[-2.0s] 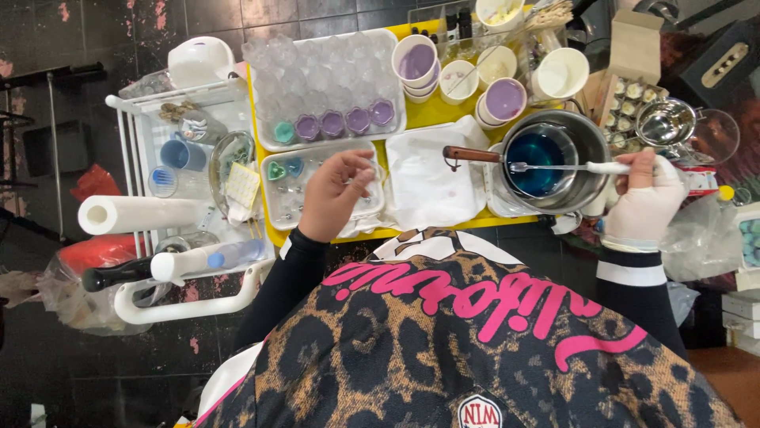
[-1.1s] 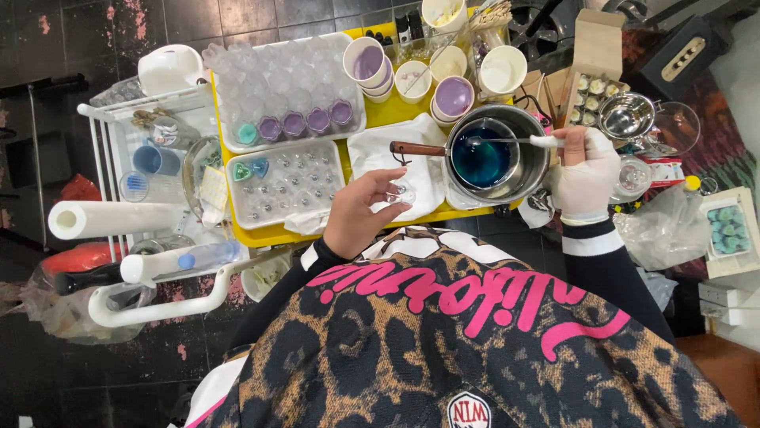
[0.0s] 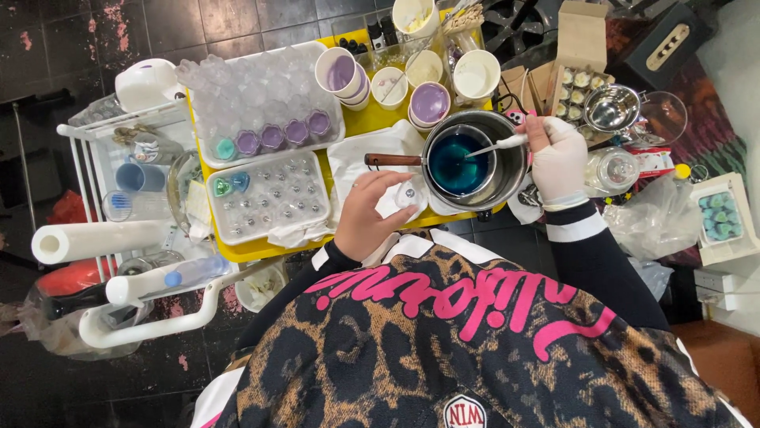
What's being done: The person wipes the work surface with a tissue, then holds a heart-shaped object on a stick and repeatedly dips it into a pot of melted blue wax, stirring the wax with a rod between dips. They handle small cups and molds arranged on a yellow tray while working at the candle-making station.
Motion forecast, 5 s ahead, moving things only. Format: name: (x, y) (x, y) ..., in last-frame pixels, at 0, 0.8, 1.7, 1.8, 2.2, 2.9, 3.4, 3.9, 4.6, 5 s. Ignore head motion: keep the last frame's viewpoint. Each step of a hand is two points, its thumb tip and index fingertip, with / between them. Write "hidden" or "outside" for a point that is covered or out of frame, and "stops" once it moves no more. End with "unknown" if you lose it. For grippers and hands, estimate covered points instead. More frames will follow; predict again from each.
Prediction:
small clear heart-shaped candle mold: (407, 194) (425, 178) (439, 165) (439, 165) (437, 163) (432, 174) (435, 185) (434, 184) (437, 169) (445, 161)
long metal spoon with white handle: (495, 146) (500, 145) (501, 152) (497, 159) (505, 154) (489, 143) (493, 144) (489, 144) (509, 132) (512, 141)
left hand: (413, 211)/(409, 177) (426, 188)/(420, 160) (451, 181)/(434, 149) (451, 180)/(433, 149) (449, 181)/(431, 149) (442, 195)/(421, 162) (445, 208)/(426, 174) (437, 204)/(432, 165) (444, 185)/(430, 155) (455, 177)/(435, 148)
right hand: (529, 119)/(518, 129) (555, 110)/(538, 124) (562, 130)/(549, 143) (543, 152)/(541, 157) (576, 136)/(558, 150) (522, 112)/(512, 126) (526, 106)/(513, 125) (534, 106)/(518, 122) (576, 93)/(556, 110) (586, 103)/(566, 120)

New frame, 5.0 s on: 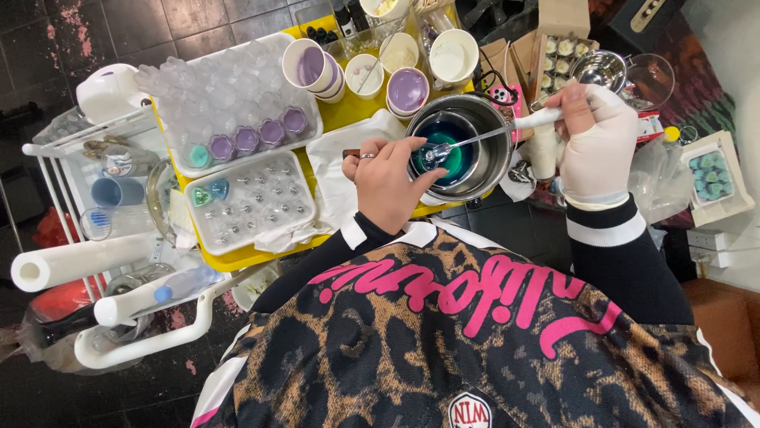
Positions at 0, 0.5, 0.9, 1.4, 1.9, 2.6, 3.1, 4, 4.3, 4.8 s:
small clear heart-shaped candle mold: (431, 156) (428, 156) (430, 163) (414, 172) (401, 178) (416, 170) (415, 169) (422, 175) (422, 182) (422, 190)
long metal spoon with white handle: (499, 131) (495, 143) (487, 155) (520, 128) (492, 131) (497, 125) (486, 143) (515, 126) (479, 133) (478, 140)
left hand: (443, 172)/(421, 144) (442, 172)/(419, 144) (441, 181)/(420, 152) (428, 187)/(403, 160) (416, 194)/(389, 169) (428, 187)/(405, 158) (427, 185)/(405, 157) (433, 194)/(409, 165) (431, 204)/(409, 174) (431, 210)/(413, 180)
right hand: (572, 86)/(552, 105) (559, 120)/(548, 137) (542, 138)/(537, 151) (597, 91)/(576, 108) (528, 99)/(517, 113) (563, 83)/(544, 102) (557, 102)/(539, 117) (596, 96)/(571, 112) (515, 111)/(508, 120) (518, 99)/(503, 118)

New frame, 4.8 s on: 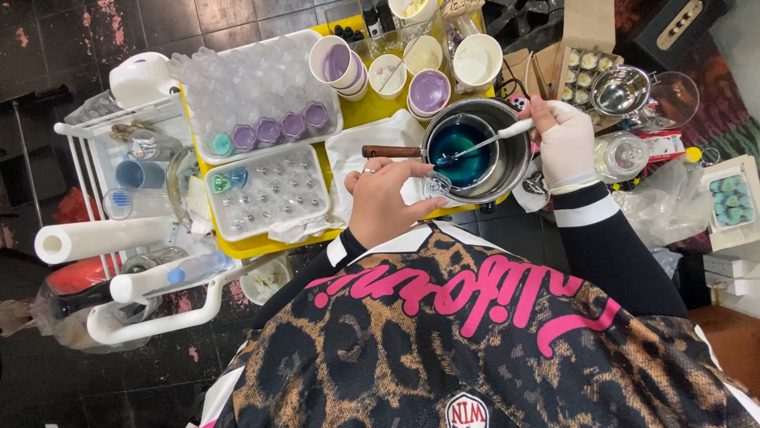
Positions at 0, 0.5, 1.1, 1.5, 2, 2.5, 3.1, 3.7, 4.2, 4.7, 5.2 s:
small clear heart-shaped candle mold: (436, 184) (439, 160) (450, 154) (443, 155) (438, 160) (441, 161) (454, 155) (448, 152) (431, 159) (433, 161) (450, 155)
long metal spoon with white handle: (494, 138) (523, 120) (515, 136) (516, 139) (501, 129) (505, 133) (532, 128) (515, 144) (503, 132) (508, 131) (532, 128)
left hand: (443, 204)/(427, 174) (448, 178)/(429, 148) (461, 173)/(441, 143) (455, 173)/(435, 143) (447, 180)/(425, 148) (450, 181)/(430, 150) (463, 173)/(445, 143) (459, 169)/(439, 141) (441, 175)/(419, 151) (443, 176)/(422, 149) (460, 172)/(442, 141)
right hand: (537, 98)/(521, 117) (593, 81)/(573, 99) (578, 106)/(562, 122) (588, 115)/(568, 133) (539, 100)/(527, 112) (560, 94)/(543, 112) (607, 89)/(585, 107) (577, 128)/(566, 139) (541, 100)/(532, 114) (564, 90)/(548, 109) (612, 81)/(586, 102)

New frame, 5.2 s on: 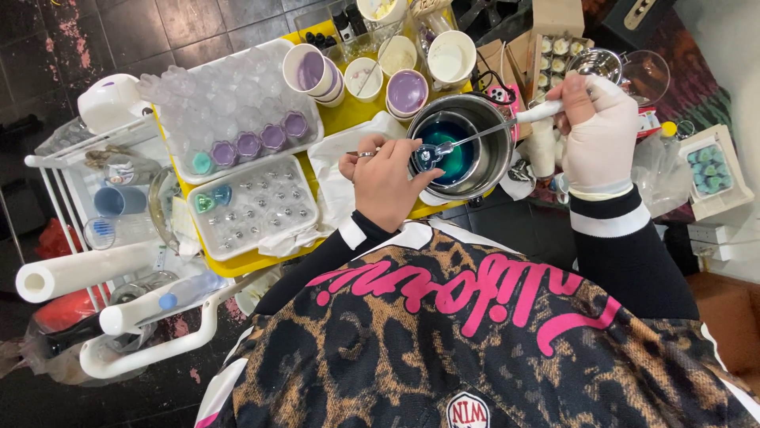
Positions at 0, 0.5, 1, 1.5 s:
long metal spoon with white handle: (503, 125) (489, 146) (511, 121) (482, 138)
right hand: (574, 75)/(552, 97) (536, 136)/(536, 143) (568, 89)/(555, 104) (519, 97)/(506, 115)

